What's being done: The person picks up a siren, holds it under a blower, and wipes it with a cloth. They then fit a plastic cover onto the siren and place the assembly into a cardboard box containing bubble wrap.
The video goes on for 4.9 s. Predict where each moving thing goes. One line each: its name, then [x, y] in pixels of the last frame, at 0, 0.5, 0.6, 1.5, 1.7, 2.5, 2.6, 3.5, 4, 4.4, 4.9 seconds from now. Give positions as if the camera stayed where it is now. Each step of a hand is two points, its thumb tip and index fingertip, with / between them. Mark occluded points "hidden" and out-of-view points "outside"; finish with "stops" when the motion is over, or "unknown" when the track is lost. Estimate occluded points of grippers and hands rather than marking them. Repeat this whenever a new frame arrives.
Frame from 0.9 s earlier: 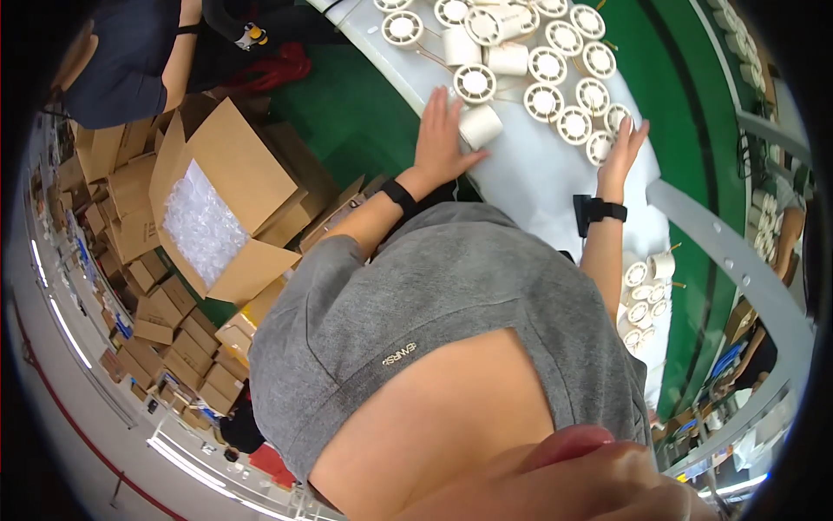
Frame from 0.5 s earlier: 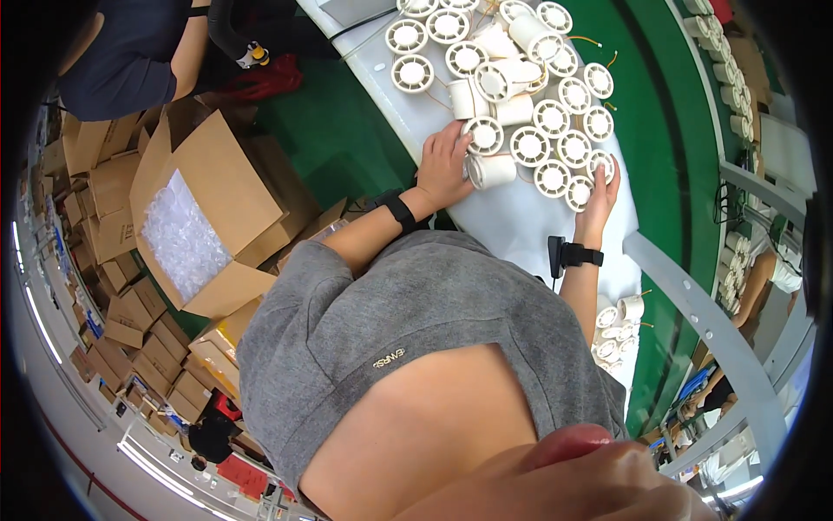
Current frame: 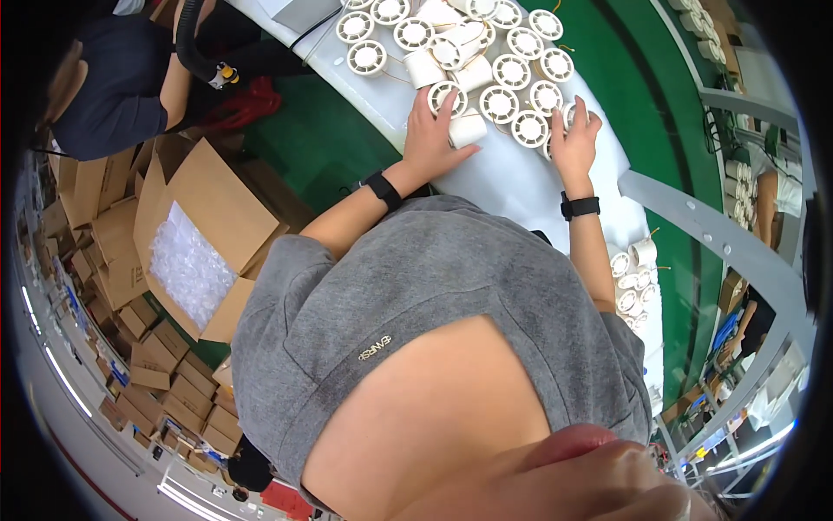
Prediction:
white round siren: [446, 99] [454, 102] [447, 102] [460, 95] [456, 96] [474, 110] [475, 110] [489, 98] [587, 36] outside outside
white round siren: [466, 129] [471, 134] [466, 133] [471, 131] [470, 131] [484, 144] [479, 143] [498, 135] [623, 88] outside outside
white round siren: [552, 147] [560, 161] [557, 166] [627, 77] [635, 59] stops
white round siren: [574, 117] [586, 133] [582, 137] [649, 70] [653, 58] stops
white round siren: [530, 128] [530, 128] [530, 128] [530, 128] [530, 128] [564, 137] [613, 129] [631, 70] stops
white round siren: [545, 98] [545, 98] [545, 98] [545, 98] [545, 98] [581, 111] [626, 107] [646, 53] stops
white round siren: [512, 72] [512, 72] [512, 72] [512, 72] [512, 72] [512, 72] [512, 72] [524, 79] [540, 76] [651, 48] [649, 28]
white round siren: [556, 64] [556, 64] [556, 64] [556, 64] [556, 64] [556, 64] [556, 64] [566, 69] [582, 71] [670, 24] outside
left hand: [474, 148]/[455, 94] [468, 141]/[469, 106] [468, 143]/[468, 107] [467, 147]/[467, 114] [466, 146]/[463, 106] [477, 156]/[479, 109] [472, 161]/[473, 113] [478, 151]/[484, 89] [516, 86]/outside outside outside
right hand: [552, 114]/[578, 96] [565, 128]/[588, 110] [558, 130]/[579, 109] [629, 58]/[653, 63] [539, 89]/[570, 67] [586, 108]/[600, 98] [632, 105]/[641, 101] [519, 92]/[519, 57] [532, 97]/[540, 58] [637, 30]/[653, 32] [590, 16]/[614, 0]

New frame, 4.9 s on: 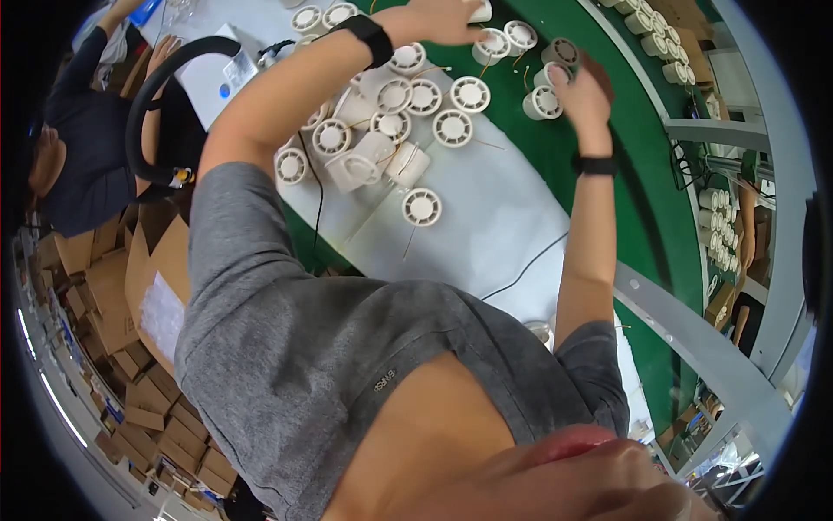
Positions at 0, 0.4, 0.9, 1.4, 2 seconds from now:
white round siren: [580, 104] [571, 84] stops
white round siren: [452, 128] [452, 133] [512, 100] [499, 79] [499, 79]
white round siren: [470, 94] [470, 100] [547, 98] [533, 88] [533, 88]
white round siren: [423, 96] [433, 106] [472, 31] [461, 15] hidden
white round siren: [394, 95] [394, 95] [394, 95] [394, 95] [505, 97]
left hand: [480, 52]/[478, 12] [419, 131]/[438, 102] [473, 48]/[477, 27] [469, 65]/[477, 41] [424, 73]/[439, 44]
right hand: [532, 80]/[562, 54] [453, 145]/[458, 100] [504, 110]/[529, 87] [428, 117]/[437, 80] [495, 95]/[518, 75]

